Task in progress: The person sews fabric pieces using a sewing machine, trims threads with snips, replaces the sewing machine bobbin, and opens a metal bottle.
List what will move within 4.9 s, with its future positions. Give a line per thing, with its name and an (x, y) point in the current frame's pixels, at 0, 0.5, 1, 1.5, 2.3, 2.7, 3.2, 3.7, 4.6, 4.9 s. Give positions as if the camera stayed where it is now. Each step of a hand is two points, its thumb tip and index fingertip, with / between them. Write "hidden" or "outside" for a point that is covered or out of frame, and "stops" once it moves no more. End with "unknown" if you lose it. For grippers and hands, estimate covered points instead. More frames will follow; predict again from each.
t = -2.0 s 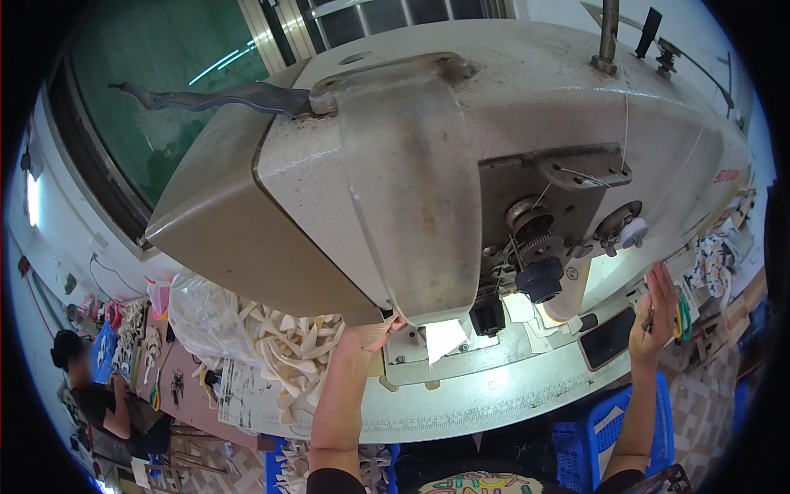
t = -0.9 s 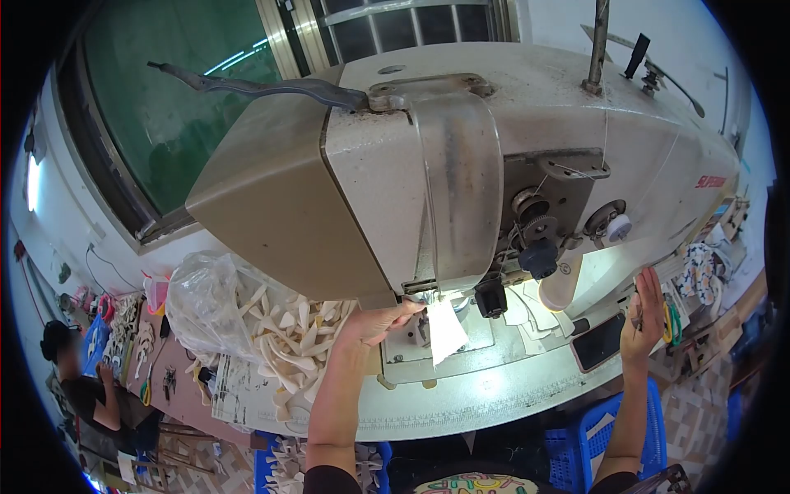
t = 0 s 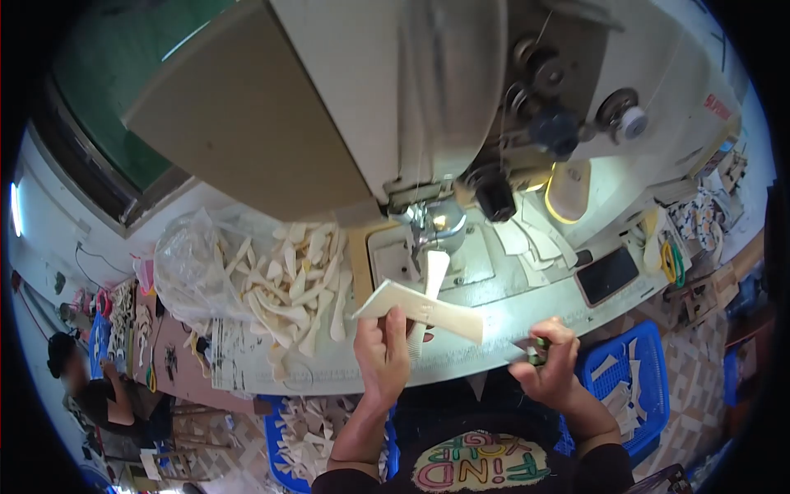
sewn cream fabric cross piece: (426, 309) (424, 319) (430, 319) (433, 318) (435, 319) (435, 321) (382, 345) (264, 452) hidden hidden
green-handled thread snips: (531, 350) (469, 331) (471, 335) (474, 334) (473, 335) (477, 338) (509, 318) (497, 305) (495, 311) (489, 314)
left hand: (398, 311)/(407, 308) (405, 319)/(408, 309) (411, 318)/(415, 311) (412, 318)/(417, 310) (414, 318)/(421, 313) (415, 317)/(423, 311) (370, 351)/(364, 341) (291, 458)/(277, 455) (366, 173)/(356, 168) (476, 104)/(466, 93)
right hand: (505, 367)/(537, 328) (473, 343)/(482, 319) (475, 346)/(483, 325) (477, 345)/(485, 323) (476, 344)/(483, 324) (476, 344)/(482, 327) (495, 326)/(498, 310) (493, 321)/(498, 304) (511, 322)/(516, 313) (509, 323)/(515, 314)

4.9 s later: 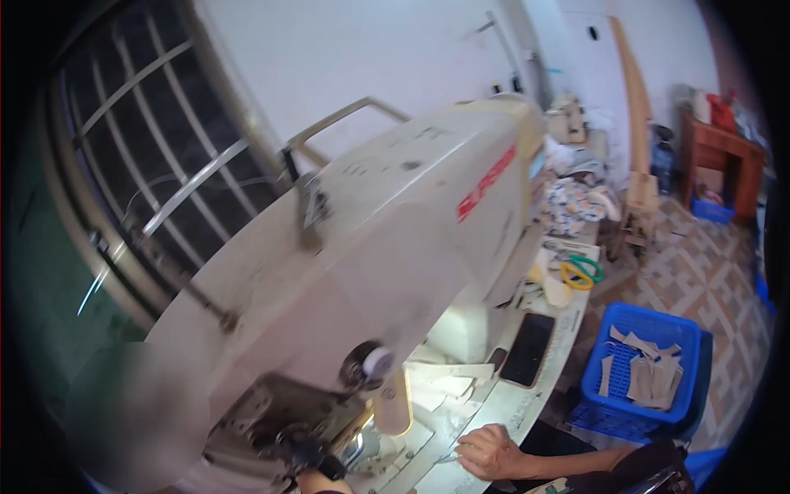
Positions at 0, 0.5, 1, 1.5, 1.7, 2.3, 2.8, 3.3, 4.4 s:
steel bottle cap with white rim: hidden hidden hidden (255, 367) (270, 346) hidden hidden hidden hidden
left hand: (328, 313)/(317, 306) (375, 269)/(357, 257) (314, 370)/(290, 370) (306, 382)/(272, 382) (307, 375)/(274, 376) (307, 375)/(278, 372) (301, 370)/(273, 369) (318, 353)/(285, 347) (324, 375)/(285, 373)
right hand: (464, 459)/(463, 451) (458, 461)/(460, 446) (364, 405)/(364, 387) (248, 367)/(253, 342) (274, 346)/(278, 324) (396, 360)/(390, 356) (390, 412)/(388, 393) (399, 426)/(391, 393) (367, 387)/(362, 375)

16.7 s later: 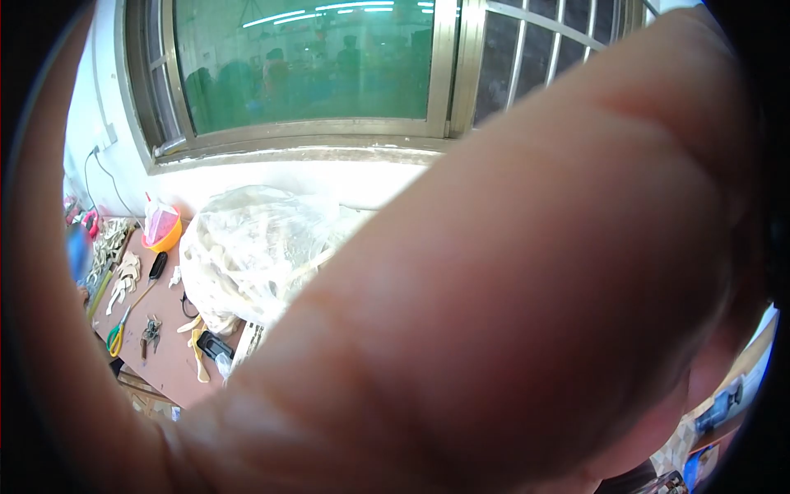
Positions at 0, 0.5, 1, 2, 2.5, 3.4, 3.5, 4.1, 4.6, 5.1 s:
steel bottle: hidden hidden (577, 236) (525, 222) (518, 205) (518, 205) (521, 206) (520, 208) (572, 212) (583, 224)
steel bottle cap with white rim: hidden hidden (608, 363) (608, 363) (588, 296) (524, 168) (528, 169) (533, 173) (588, 171) (601, 183)
right hand: (499, 208)/(518, 203) (464, 243)/(478, 213) (617, 355)/(619, 347) (606, 386)/(635, 351) (609, 317)/(623, 299) (519, 171)/(520, 152) (520, 170)/(521, 154) (516, 214)/(531, 188) (567, 198)/(583, 190) (579, 208)/(596, 205)

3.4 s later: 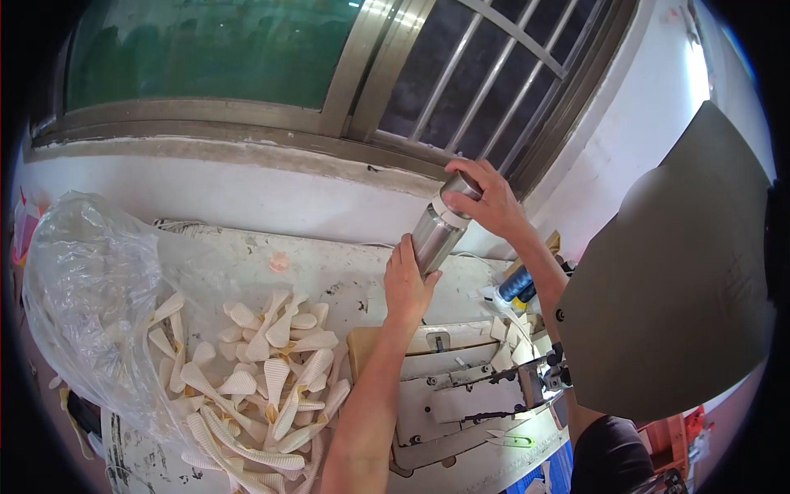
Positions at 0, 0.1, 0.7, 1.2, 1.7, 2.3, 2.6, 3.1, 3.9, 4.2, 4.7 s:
green-handled thread snips: (511, 440) (511, 440) (511, 440) (511, 440) (511, 440) (512, 438) (510, 440) (489, 429) (504, 409) (521, 444) (466, 478)
steel bottle: (434, 238) (438, 240) (437, 243) (492, 243) (500, 254) hidden hidden hidden hidden hidden hidden
steel bottle cap with white rim: (458, 196) (461, 198) (462, 200) (522, 200) (530, 212) hidden hidden hidden hidden hidden hidden
ribbed cream fabric piece with yellow middle: hidden hidden hidden hidden hidden hidden hidden hidden (369, 463) (412, 483) (457, 481)
flat cream fabric strip: hidden hidden hidden hidden hidden hidden hidden (534, 395) (527, 387) (529, 427) (497, 460)
flat cream fabric strip: hidden hidden hidden hidden hidden hidden hidden (542, 374) (542, 374) (546, 395) (538, 423)
left hand: (436, 275)/(408, 235) (438, 276)/(410, 236) (441, 278)/(404, 236) (437, 274)/(402, 240) (434, 283)/(412, 259) (479, 278)/(461, 241) outside outside (367, 475)/(362, 463) outside/(407, 481) outside/(450, 481)
right hand: (450, 199)/(452, 172) (450, 197)/(451, 174) (435, 256)/(452, 216) (491, 229)/(509, 220) (500, 238)/(518, 235) (541, 459)/(531, 432) (530, 459)/(528, 441) (516, 440)/(519, 434) (518, 417)/(529, 402) (524, 453)/(532, 437) (495, 482)/(502, 469)

